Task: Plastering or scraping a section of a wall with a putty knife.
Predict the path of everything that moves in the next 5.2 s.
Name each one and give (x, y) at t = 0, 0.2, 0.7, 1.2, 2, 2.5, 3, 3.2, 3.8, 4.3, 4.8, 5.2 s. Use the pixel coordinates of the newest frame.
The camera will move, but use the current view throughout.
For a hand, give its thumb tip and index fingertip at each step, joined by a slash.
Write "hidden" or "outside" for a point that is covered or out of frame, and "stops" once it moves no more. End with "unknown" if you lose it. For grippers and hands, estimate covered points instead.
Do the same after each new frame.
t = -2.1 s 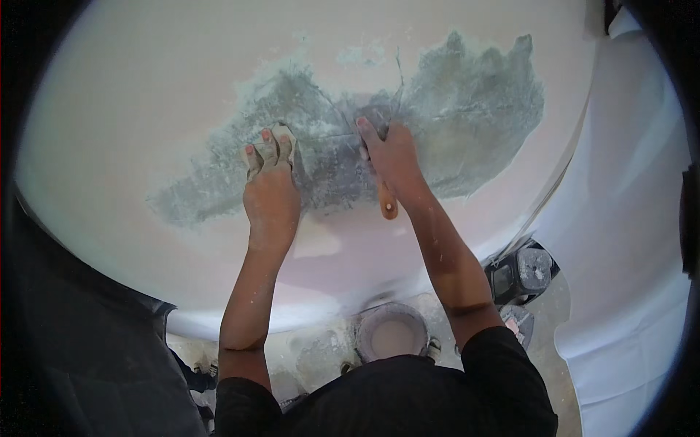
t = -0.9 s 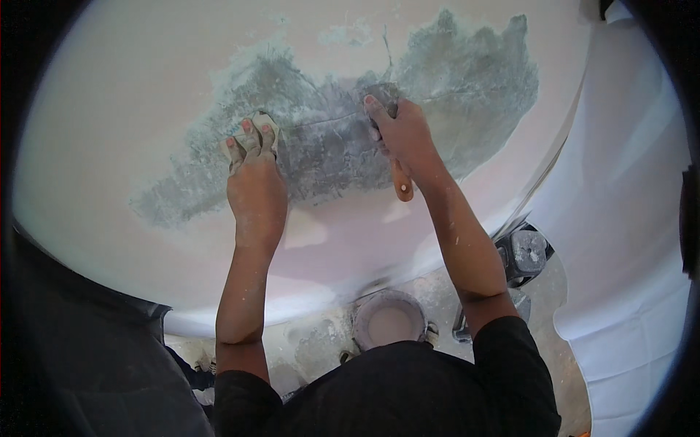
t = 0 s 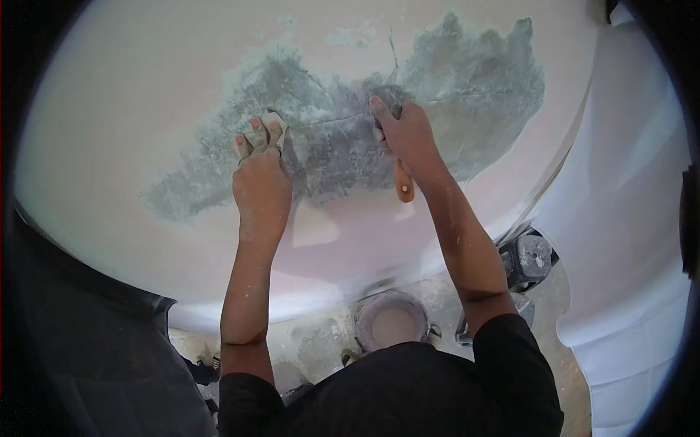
putty knife with wooden handle: (394, 122) (391, 124) (386, 125) (377, 124) (365, 124) (383, 141) (424, 245) (407, 272) (393, 300) (381, 322) (403, 293) (465, 256)
folded piece of sandpaper: (266, 132) (265, 133) (264, 129) (263, 133) (263, 134) (279, 141) (382, 267) (381, 282) (366, 293) (357, 310) (355, 290) (415, 274)
left hand: (269, 156)/(271, 127) (271, 159)/(270, 160) (273, 157)/(273, 159) (269, 152)/(269, 129) (271, 156)/(266, 160) (278, 163)/(277, 149) (372, 268)/(381, 263) (378, 281)/(387, 270) (371, 297)/(361, 280) (350, 298)/(350, 289) (350, 279)/(352, 262) (415, 269)/(406, 251)
right hand: (371, 99)/(380, 121) (369, 104)/(377, 124) (365, 103)/(375, 121) (359, 97)/(363, 118) (343, 112)/(361, 126) (358, 131)/(372, 136) (415, 254)/(422, 249) (401, 286)/(405, 278) (397, 309)/(388, 295) (386, 330)/(373, 316) (416, 306)/(406, 281) (473, 277)/(474, 246)

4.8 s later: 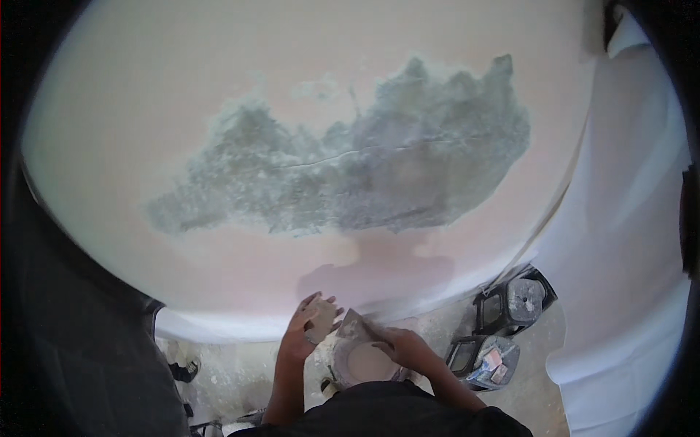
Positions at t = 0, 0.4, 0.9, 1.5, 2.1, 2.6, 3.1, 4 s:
putty knife with wooden handle: (365, 330) (432, 301) (499, 277) (511, 160) (488, 108) (485, 111) (487, 107) (489, 106)
folded piece of sandpaper: (319, 320) (378, 313) (366, 328) (374, 318) (349, 336) (351, 335) (347, 335) (349, 328)
left hand: (314, 309)/(321, 294) (379, 309)/(374, 290) (369, 331)/(363, 308) (383, 323)/(368, 298) (359, 339)/(341, 316) (361, 338)/(345, 313) (359, 339)/(339, 316) (360, 333)/(342, 308)
right hand: (377, 344)/(369, 318) (438, 323)/(444, 292) (497, 296)/(489, 292) (519, 196)/(518, 163) (490, 137)/(489, 110) (488, 142)/(484, 119) (489, 135)/(486, 111) (492, 132)/(488, 111)

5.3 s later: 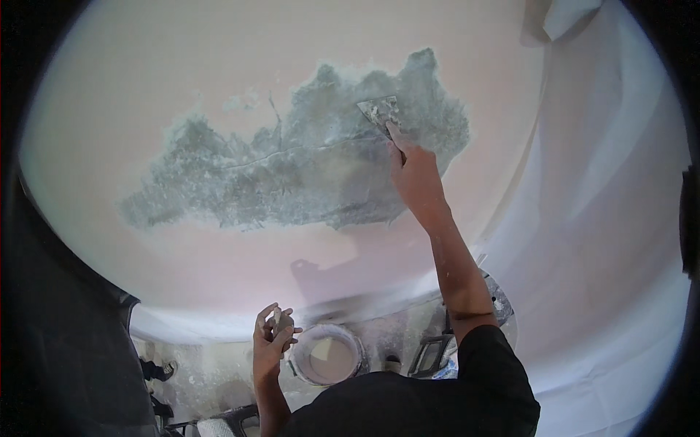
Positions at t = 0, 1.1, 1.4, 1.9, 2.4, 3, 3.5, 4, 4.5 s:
putty knife with wooden handle: (386, 120) (373, 110) (373, 107) (372, 105) (404, 105) (407, 98) stops
folded piece of sandpaper: (280, 322) (248, 333) (251, 333) (255, 332) (250, 330) (260, 322) (257, 327) (261, 319) (262, 328)
left hand: (290, 329)/(276, 305) (257, 340)/(246, 318) (259, 336)/(245, 314) (264, 335)/(250, 312) (257, 331)/(240, 309) (266, 324)/(251, 301) (265, 328)/(249, 306) (268, 323)/(254, 298) (268, 330)/(253, 307)
right hand: (392, 146)/(390, 126) (372, 133)/(373, 113) (372, 130)/(374, 108) (369, 133)/(376, 109) (408, 132)/(406, 109) (409, 124)/(408, 102) (407, 132)/(408, 110) (406, 122)/(405, 104) (404, 126)/(407, 99)

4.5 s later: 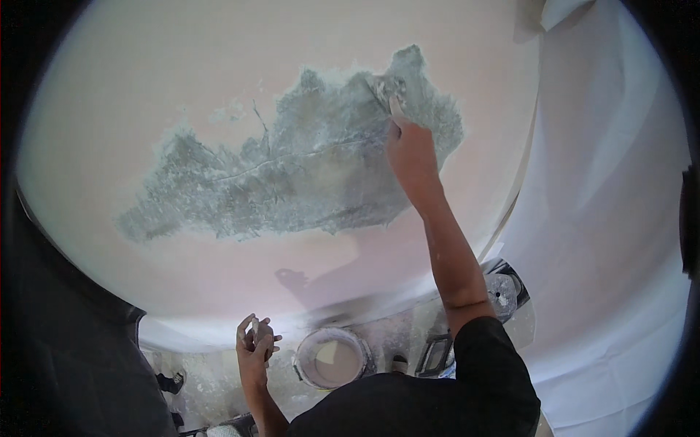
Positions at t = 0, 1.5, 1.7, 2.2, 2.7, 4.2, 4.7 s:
putty knife with wooden handle: (392, 98) (394, 94) (403, 112) (355, 315) (391, 301) (386, 93) (390, 99)
folded piece of sandpaper: (261, 335) (267, 326) (285, 320) (337, 316) (370, 300) (310, 135) (313, 136)
left hand: (267, 337)/(252, 315) (273, 328)/(258, 306) (293, 325)/(277, 303) (332, 305)/(334, 296) (376, 294)/(373, 281) (318, 154)/(316, 128) (316, 157)/(318, 127)
right hand: (392, 127)/(394, 98) (394, 119)/(396, 96) (403, 140)/(407, 115) (369, 327)/(366, 317) (400, 314)/(396, 297) (385, 132)/(390, 95) (388, 133)/(393, 99)

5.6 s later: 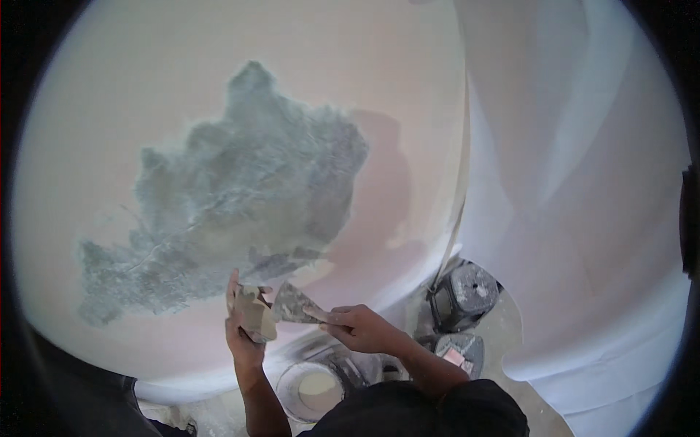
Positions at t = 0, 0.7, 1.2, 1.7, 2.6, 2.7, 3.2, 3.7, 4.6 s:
putty knife with wooden handle: (303, 309) (343, 336) (344, 335) (323, 355) (171, 262) (177, 251) (179, 240) (162, 259) (150, 261)
folded piece of sandpaper: (254, 312) (316, 336) (321, 335) (299, 361) (179, 407) (179, 407) (188, 417) (189, 416) (205, 389)
left hand: (232, 314)/(240, 290) (309, 346)/(303, 313) (324, 331)/(322, 320) (303, 354)/(299, 352) (180, 405)/(176, 402) (181, 406)/(176, 401) (190, 416)/(185, 411) (191, 414)/(186, 411) (207, 389)/(206, 381)
right hand: (326, 331)/(311, 313) (362, 345)/(348, 341) (362, 339)/(340, 330) (338, 363)/(323, 346) (195, 295)/(167, 261) (200, 282)/(173, 247) (197, 273)/(175, 239) (177, 285)/(155, 258) (160, 283)/(149, 260)

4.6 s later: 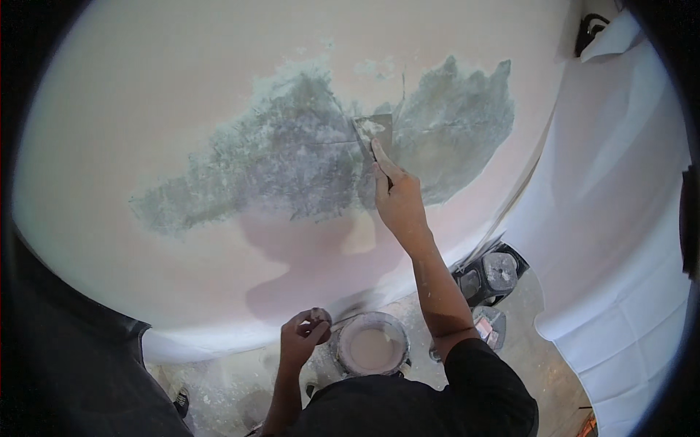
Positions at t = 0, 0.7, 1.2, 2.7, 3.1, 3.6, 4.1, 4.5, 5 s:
folded piece of sandpaper: (317, 324) (308, 333) (303, 336) (298, 333) (303, 334) (306, 329) (305, 330) (301, 332) (285, 166)
left hand: (324, 324)/(318, 315) (313, 332)/(309, 325) (312, 335)/(307, 327) (302, 332)/(299, 323) (308, 332)/(303, 322) (311, 329)/(307, 319) (312, 330)/(307, 318) (311, 331)/(305, 319) (296, 171)/(305, 151)

